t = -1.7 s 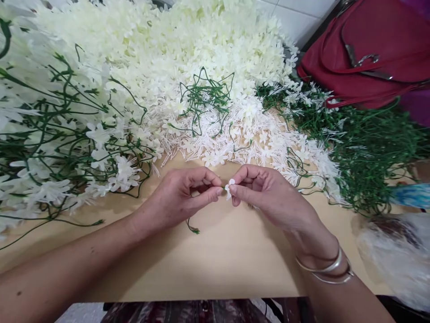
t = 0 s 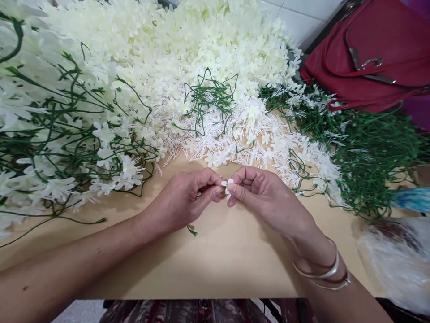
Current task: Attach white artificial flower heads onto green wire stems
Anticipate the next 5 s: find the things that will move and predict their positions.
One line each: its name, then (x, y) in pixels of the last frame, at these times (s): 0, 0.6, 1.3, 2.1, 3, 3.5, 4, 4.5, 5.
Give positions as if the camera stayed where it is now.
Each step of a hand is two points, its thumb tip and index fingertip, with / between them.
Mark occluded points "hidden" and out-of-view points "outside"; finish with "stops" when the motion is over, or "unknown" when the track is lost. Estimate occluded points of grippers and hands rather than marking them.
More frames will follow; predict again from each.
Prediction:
green wire stem: (189, 227) (195, 219) (194, 224) (197, 209) stops
white flower head: (227, 187) (230, 180) (228, 186) (236, 210) stops
white flower head: hidden hidden hidden (211, 165) (218, 163) (228, 173) (230, 168) (229, 170) (235, 173)
left hand: (218, 190)/(220, 193) (222, 184)/(221, 186) (220, 188)/(222, 192) (201, 161)/(205, 159) (215, 167)/(211, 158) (227, 177)/(227, 172) (226, 176)/(230, 170) (223, 176)/(226, 174) (225, 178)/(230, 177)
right hand: (223, 186)/(231, 190) (238, 178)/(236, 172) (227, 186)/(232, 187) (260, 157)/(259, 161) (233, 176)/(238, 178) (227, 175)/(234, 181) (232, 173)/(232, 173) (228, 174)/(236, 180) (231, 177)/(238, 184)

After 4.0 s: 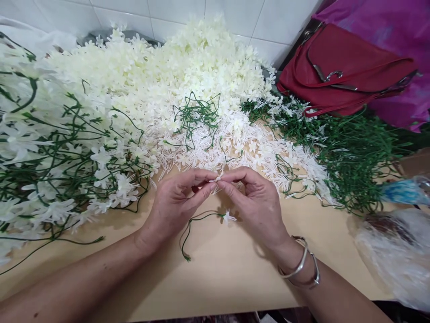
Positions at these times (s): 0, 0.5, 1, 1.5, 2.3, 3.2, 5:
green wire stem: (191, 220) (191, 220) (191, 220) (191, 220) (191, 220) (191, 220) (206, 211)
white flower head: (218, 178) (217, 179) (221, 182) (222, 181) (220, 180) (215, 172) (239, 169)
left hand: (215, 186)/(218, 180) (212, 185)/(215, 183) (214, 188)/(218, 186) (214, 185)/(218, 184) (217, 185)/(217, 183) (213, 173)/(209, 176) (214, 244)/(219, 250)
right hand: (220, 182)/(220, 182) (216, 183)/(223, 188) (219, 186)/(224, 192) (223, 182)/(228, 183) (218, 182)/(231, 188) (226, 182)/(229, 186) (238, 168)/(242, 169)

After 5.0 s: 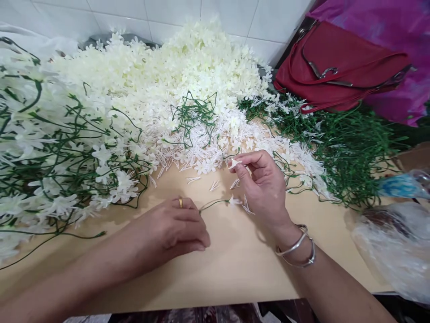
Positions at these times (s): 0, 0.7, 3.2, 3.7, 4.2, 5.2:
green wire stem: (204, 206) (199, 223) hidden hidden hidden (192, 220)
white flower head: (234, 203) (233, 233) hidden hidden hidden (221, 231)
white flower head: (234, 164) (210, 198) hidden hidden (216, 175) (206, 189)
left hand: (210, 236)/(215, 242) (202, 200)/(204, 201) unknown
right hand: (234, 164)/(238, 164) (209, 196)/(212, 198) unknown

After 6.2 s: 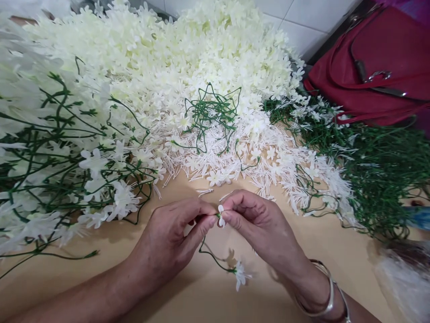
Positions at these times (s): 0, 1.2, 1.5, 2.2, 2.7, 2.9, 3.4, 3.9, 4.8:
green wire stem: (202, 249) (203, 248) (202, 250) (199, 253) (203, 253) (202, 253) (202, 253) (186, 221) (147, 117)
white flower head: (241, 275) (237, 277) (229, 285) (225, 290) (231, 290) (230, 289) (228, 287) (239, 276) hidden
white flower head: (221, 215) (224, 217) (225, 218) (219, 219) (226, 217) (227, 218) (223, 218) (179, 163) hidden
left hand: (213, 217)/(217, 221) (214, 217)/(222, 223) (214, 218)/(224, 222) (210, 218)/(214, 225) (214, 217)/(221, 222) (213, 218)/(219, 220) (211, 217)/(215, 220) (177, 183)/(196, 192) (204, 208)/(215, 195)
right hand: (218, 212)/(223, 215) (223, 216)/(224, 215) (223, 216)/(227, 219) (217, 219)/(224, 225) (227, 224)/(228, 210) (225, 219)/(228, 216) (221, 215)/(224, 219) (239, 209)/(230, 193) (231, 194)/(226, 186)

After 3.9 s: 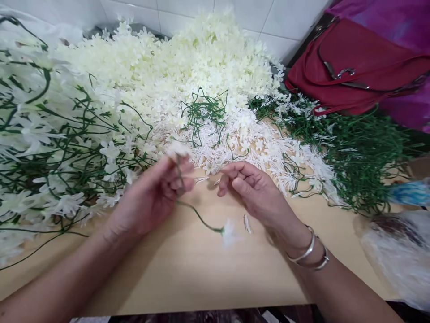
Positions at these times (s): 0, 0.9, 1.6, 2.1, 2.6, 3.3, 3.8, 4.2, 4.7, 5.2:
green wire stem: (187, 205) (150, 119) stops
white flower head: hidden hidden hidden (193, 178) (194, 182) (199, 179) (205, 179) (208, 181) (213, 188) (223, 192)
left hand: (177, 166)/(192, 174) (201, 191)/(210, 179) (200, 184)/(199, 181) (192, 180)/(185, 175) (195, 182)/(188, 179) (198, 180)/(199, 177) (199, 182)/(203, 177) (198, 185)/(203, 177) (197, 196)/(203, 190) (211, 195)/(215, 192)
right hand: (227, 183)/(221, 175) (223, 178)/(219, 172) (205, 181)/(205, 190) (235, 168)/(224, 164) (216, 192)/(212, 202) (209, 185)/(214, 189) (208, 179)/(213, 183) (207, 182)/(215, 170) (213, 189)/(220, 189) (222, 189)/(222, 186)

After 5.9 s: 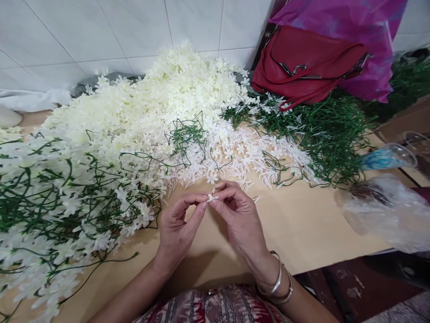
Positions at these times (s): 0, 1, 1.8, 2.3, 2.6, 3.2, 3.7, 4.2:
white flower head: (212, 197) (211, 199) (214, 195) (217, 197) (220, 197) (225, 195) (227, 198) (231, 197)
left hand: (205, 204)/(208, 200) (205, 205)/(206, 202) (211, 201)/(210, 199) (211, 204)/(213, 200) (213, 208)/(217, 204) (207, 193)/(209, 183) (223, 170)/(229, 165) (223, 149)/(225, 152)
right hand: (211, 200)/(215, 199) (211, 202)/(213, 202) (217, 200)/(216, 204) (219, 200)/(219, 203) (219, 199)/(219, 201) (225, 195)/(225, 196) (230, 197)/(229, 198) (234, 196)/(232, 198)

